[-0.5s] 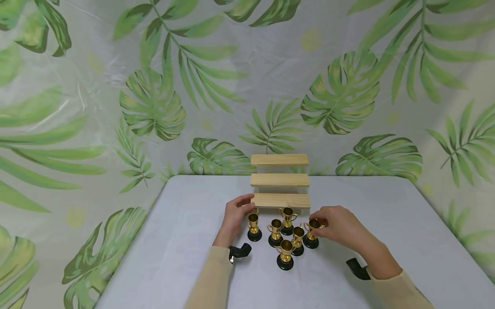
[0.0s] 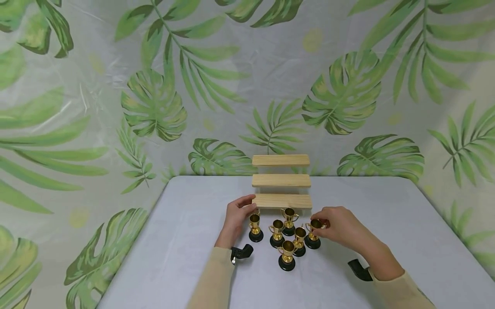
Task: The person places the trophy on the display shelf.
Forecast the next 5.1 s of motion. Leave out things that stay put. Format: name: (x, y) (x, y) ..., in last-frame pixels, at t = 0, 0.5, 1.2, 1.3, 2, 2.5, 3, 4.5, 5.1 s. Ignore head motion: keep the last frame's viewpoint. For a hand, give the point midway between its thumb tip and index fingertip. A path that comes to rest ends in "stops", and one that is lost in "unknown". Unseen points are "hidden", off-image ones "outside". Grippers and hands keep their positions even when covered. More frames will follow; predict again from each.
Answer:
small gold trophy with black base: (314, 234) (316, 230) (319, 222) (319, 221) (321, 213) (317, 212) (312, 204) (294, 176) (287, 163)
right hand: (314, 227) (317, 222) (321, 215) (322, 214) (326, 207) (322, 205) (317, 198) (299, 172) (291, 157)

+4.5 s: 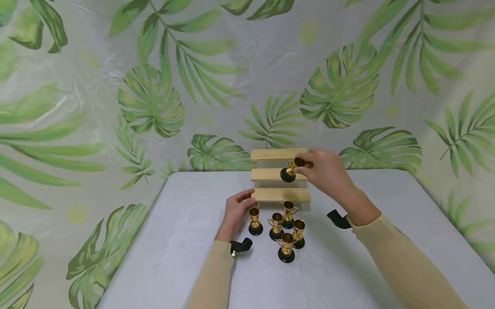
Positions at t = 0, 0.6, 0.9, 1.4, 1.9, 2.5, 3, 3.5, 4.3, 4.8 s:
small gold trophy with black base: (292, 170) (285, 157) (281, 152) (274, 147) (265, 137) (264, 129) (262, 140) (262, 146) stops
right hand: (297, 166) (290, 151) (284, 148) (275, 140) (266, 131) (264, 123) (263, 135) (261, 142) (260, 133) (263, 130)

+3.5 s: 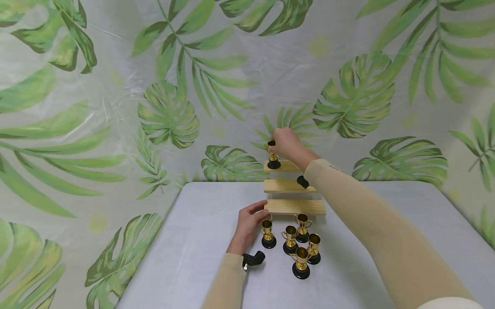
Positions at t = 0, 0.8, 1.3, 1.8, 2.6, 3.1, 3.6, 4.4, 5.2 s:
right hand: (273, 151) (272, 143) (275, 140) (279, 140) (289, 150) (298, 167) (301, 186) (310, 222) (314, 241)

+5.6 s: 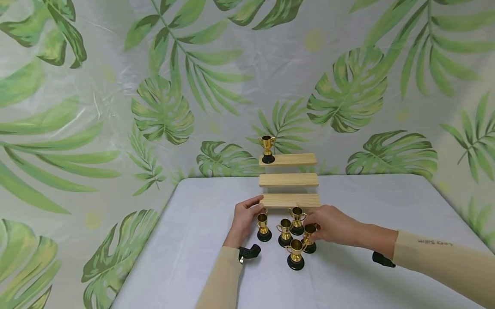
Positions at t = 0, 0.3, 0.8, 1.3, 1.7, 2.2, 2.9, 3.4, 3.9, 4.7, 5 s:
small gold trophy with black base: (309, 239) (311, 240) (315, 236) (320, 231) (322, 222) (321, 207) (315, 188) (309, 176) (302, 160) (290, 151) (288, 149)
right hand: (309, 233) (311, 234) (315, 230) (320, 225) (323, 217) (324, 203) (318, 183) (312, 172) (306, 158) (296, 150) (289, 144)

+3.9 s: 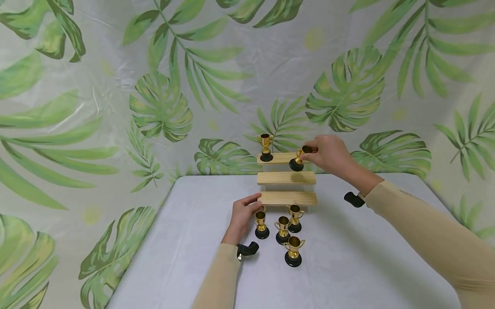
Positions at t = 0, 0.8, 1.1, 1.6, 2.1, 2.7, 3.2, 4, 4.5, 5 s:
small gold trophy with black base: (300, 159) (289, 149) (287, 148) stops
right hand: (305, 156) (295, 148) (288, 142) (286, 140) (284, 139) (282, 138) (282, 138) (283, 138) (286, 135) (290, 138)

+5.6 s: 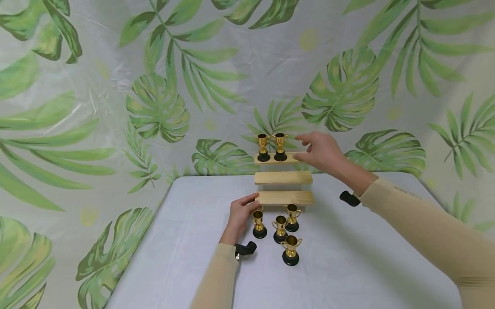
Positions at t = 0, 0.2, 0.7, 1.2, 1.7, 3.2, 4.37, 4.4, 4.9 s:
right hand: (297, 148) (298, 155) (296, 171) (292, 187) (292, 200) (290, 210) (291, 210) (291, 210) (294, 205)

